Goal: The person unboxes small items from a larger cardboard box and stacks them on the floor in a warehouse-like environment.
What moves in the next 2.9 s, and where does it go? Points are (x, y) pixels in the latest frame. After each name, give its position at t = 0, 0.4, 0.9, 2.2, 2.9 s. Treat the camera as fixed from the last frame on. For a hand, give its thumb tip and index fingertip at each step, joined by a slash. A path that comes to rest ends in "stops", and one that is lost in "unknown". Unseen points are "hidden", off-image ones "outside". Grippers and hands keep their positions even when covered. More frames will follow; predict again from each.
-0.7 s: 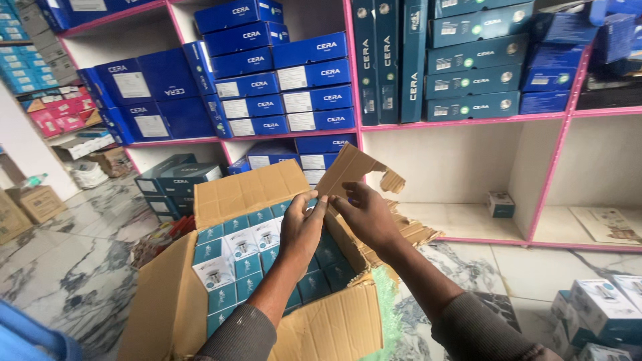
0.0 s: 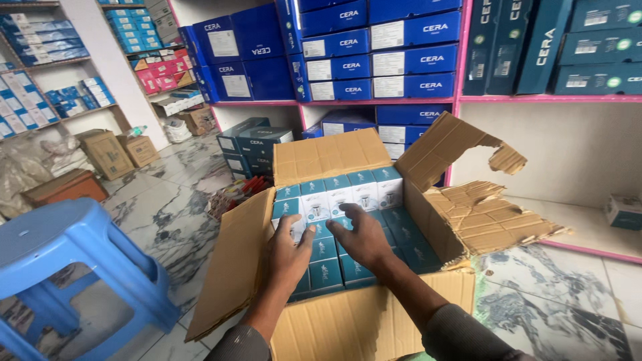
left hand: (310, 226)/(298, 215) (297, 222)/(277, 209) (286, 220)/(274, 209) (360, 201)/(345, 192) (513, 184)/(486, 178)
right hand: (330, 222)/(341, 206) (310, 217)/(320, 202) (302, 216)/(305, 199) (384, 208)/(392, 190) (521, 191)/(526, 174)

